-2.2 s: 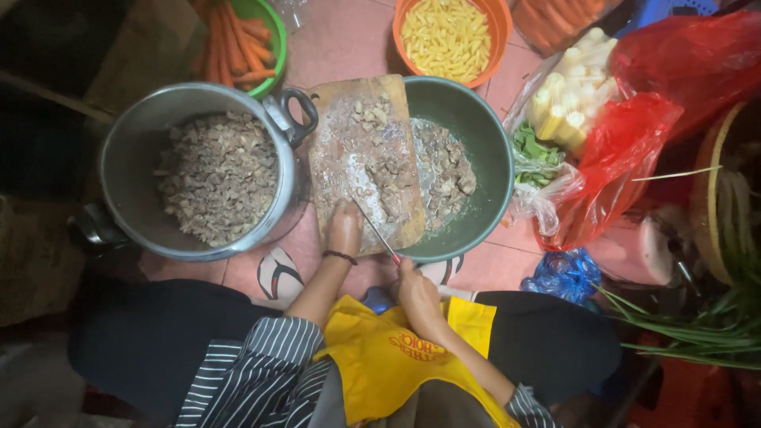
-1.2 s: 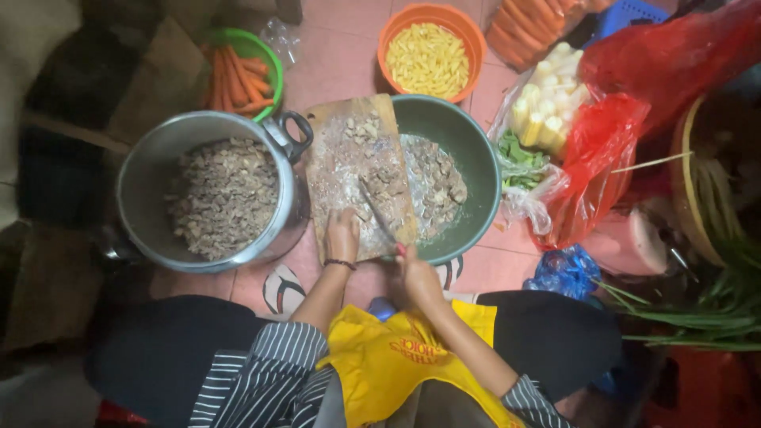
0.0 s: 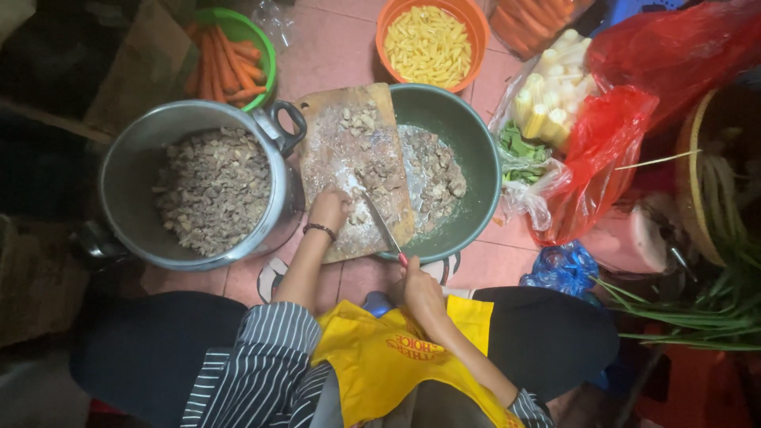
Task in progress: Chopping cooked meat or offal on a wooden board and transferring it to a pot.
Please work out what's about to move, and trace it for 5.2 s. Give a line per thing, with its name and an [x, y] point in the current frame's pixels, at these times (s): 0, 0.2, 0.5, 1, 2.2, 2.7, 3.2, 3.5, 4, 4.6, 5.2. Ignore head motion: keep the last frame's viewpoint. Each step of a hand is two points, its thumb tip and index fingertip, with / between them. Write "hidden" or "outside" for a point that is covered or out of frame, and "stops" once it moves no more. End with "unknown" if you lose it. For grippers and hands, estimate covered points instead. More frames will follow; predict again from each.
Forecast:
red-handled kitchen knife: [383, 228] [382, 227] [374, 235] [362, 225] [425, 225] [380, 236] [370, 226] [398, 226] [409, 236] [407, 225] [383, 227]
left hand: [351, 204]/[347, 199] [358, 220]/[348, 202] [352, 219]/[346, 209] [348, 216]/[346, 211] [367, 214]/[366, 201] [354, 217]/[350, 203] [338, 205]/[338, 202] [364, 210]/[364, 200] [361, 215]/[365, 201] [303, 188]/[304, 179] [351, 213]/[347, 200]
right hand: [406, 271]/[413, 269] [402, 271]/[410, 269] [398, 277]/[405, 270] [384, 252]/[383, 255] [435, 257]/[440, 254] [402, 273]/[410, 268] [391, 259]/[398, 257] [414, 266]/[421, 264] [422, 274]/[429, 271] [421, 267]/[431, 264] [402, 279]/[405, 269]

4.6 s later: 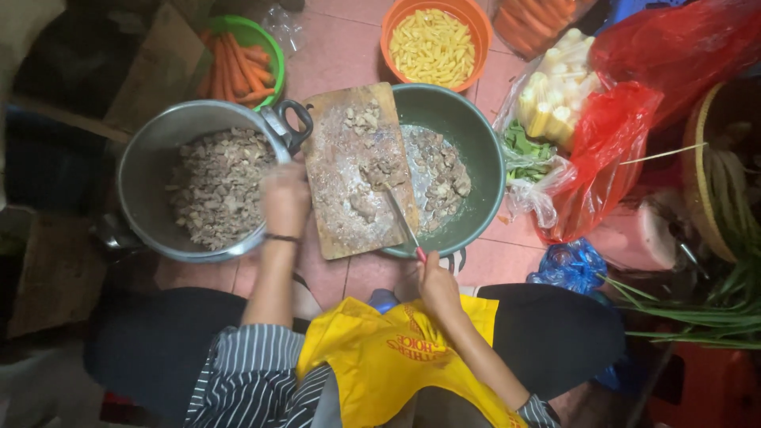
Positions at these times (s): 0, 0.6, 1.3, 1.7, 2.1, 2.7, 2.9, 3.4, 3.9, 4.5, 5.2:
red-handled kitchen knife: [405, 222] [381, 224] [350, 205] [368, 226] [397, 219] [381, 229] [369, 216] [367, 218] [375, 232] stops
left hand: [300, 185]/[301, 176] [349, 210]/[345, 197] [345, 210]/[341, 202] [348, 211]/[340, 200] [351, 214]/[354, 206] [362, 211]/[357, 205] [352, 214]/[353, 204] [355, 214]/[354, 207] [351, 213]/[348, 203] [354, 218]/[349, 210] [348, 212]/[344, 195]
right hand: [419, 264]/[429, 262] [399, 276]/[403, 266] [374, 240]/[375, 237] [389, 265]/[395, 259] [412, 260]/[421, 258] [402, 270]/[404, 264] [388, 252]/[393, 248] [385, 259]/[391, 256] [397, 272]/[403, 263] [399, 265]/[406, 262] [401, 260]/[400, 264]

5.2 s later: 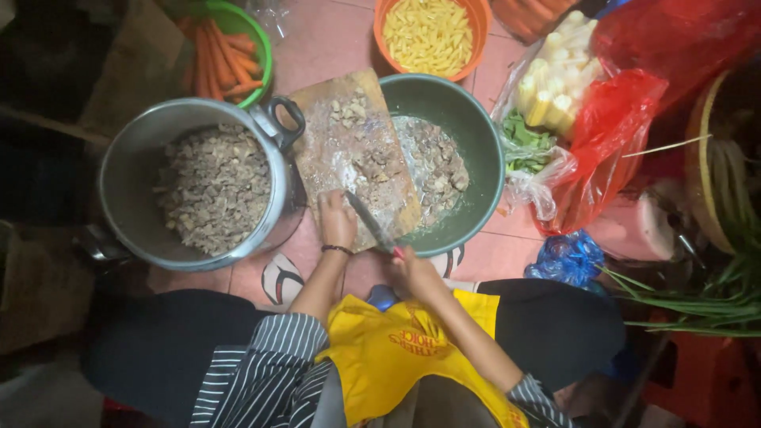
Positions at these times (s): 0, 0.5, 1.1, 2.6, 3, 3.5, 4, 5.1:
red-handled kitchen knife: [373, 225] [441, 206] [436, 208] [386, 224] [372, 216] [366, 220] [393, 220] [382, 226]
left hand: [347, 209]/[343, 192] [379, 198]/[382, 189] [271, 152]/[240, 143] [344, 204]/[348, 196] [350, 208]/[348, 202] [350, 208]/[347, 207] [361, 205]/[354, 195] [355, 205]/[353, 201]
right hand: [403, 256]/[401, 259] [451, 246]/[455, 246] [446, 247]/[455, 245] [428, 262]/[426, 255] [400, 248]/[404, 245] [390, 266]/[394, 258] [414, 265]/[422, 265] [412, 270]/[417, 261]

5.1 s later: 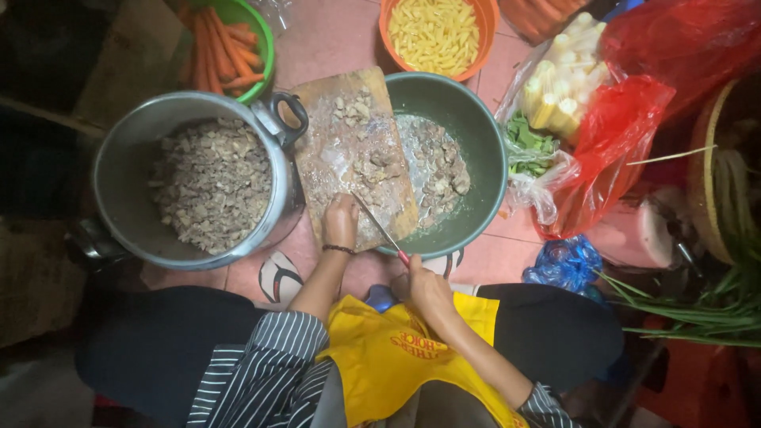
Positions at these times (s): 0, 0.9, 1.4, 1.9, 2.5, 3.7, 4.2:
red-handled kitchen knife: [382, 229] [379, 247] [376, 231] [370, 227] [377, 233] [377, 230] [371, 226]
left hand: [355, 207]/[352, 203] [374, 176]/[376, 167] [346, 207]/[345, 203] [346, 205]/[342, 201] [362, 165]/[364, 154] [349, 206]/[343, 203] [338, 209]/[339, 205]
right hand: [411, 274]/[416, 266] [405, 277]/[406, 271] [404, 276]/[410, 270] [396, 264]/[400, 259] [400, 273]/[408, 269] [401, 270]/[407, 263] [393, 262]/[401, 257]

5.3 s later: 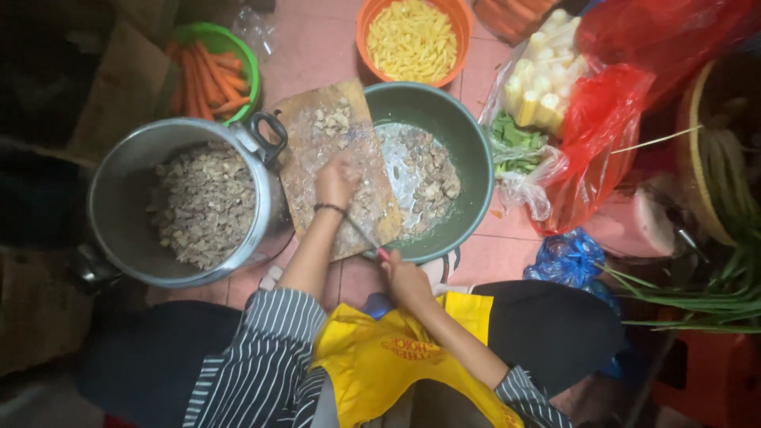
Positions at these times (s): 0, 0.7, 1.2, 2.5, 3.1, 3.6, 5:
red-handled kitchen knife: [365, 237] [356, 236] [360, 222] [446, 189] [431, 194] [530, 154] [516, 143]
handful of chopped meat: [365, 194] [365, 194] [365, 194] [356, 182] [203, 163] hidden hidden
left hand: [356, 173]/[349, 165] [326, 205]/[322, 202] [327, 214]/[324, 209] [371, 188]/[364, 182] [218, 158]/[194, 157] [340, 182]/[342, 173] [390, 127]/[369, 119]
right hand: [384, 264]/[394, 260] [383, 268]/[386, 261] [380, 260]/[390, 257] [455, 235]/[459, 225] [446, 235]/[452, 230] [542, 198]/[553, 197] [537, 183]/[546, 182]

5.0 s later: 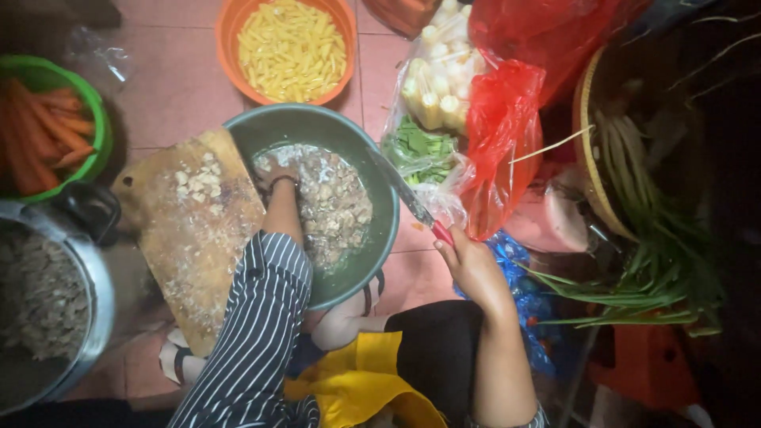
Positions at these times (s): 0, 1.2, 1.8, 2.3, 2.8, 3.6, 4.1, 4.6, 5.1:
red-handled kitchen knife: [410, 197] [408, 203] [424, 208] [363, 251] [303, 278] [262, 313] [236, 295] [290, 319] [271, 315]
handful of cooked meat chunks: hidden [343, 207] [330, 199] [248, 236] [227, 237] stops
left hand: [293, 159]/[268, 152] [354, 193]/[349, 201] [328, 228]/[328, 188] [243, 278]/[230, 226] [233, 293]/[200, 273] [228, 296]/[219, 286] [230, 296]/[221, 292] [219, 297]/[218, 287] [226, 303]/[216, 293]
right hand: [438, 243]/[449, 237] [430, 240]/[442, 228] [447, 247]/[459, 239] [395, 289]/[411, 279] [335, 317]/[348, 312] [307, 346]/[316, 341] [271, 321]/[278, 315] [322, 363]/[333, 357] [310, 353]/[320, 343]

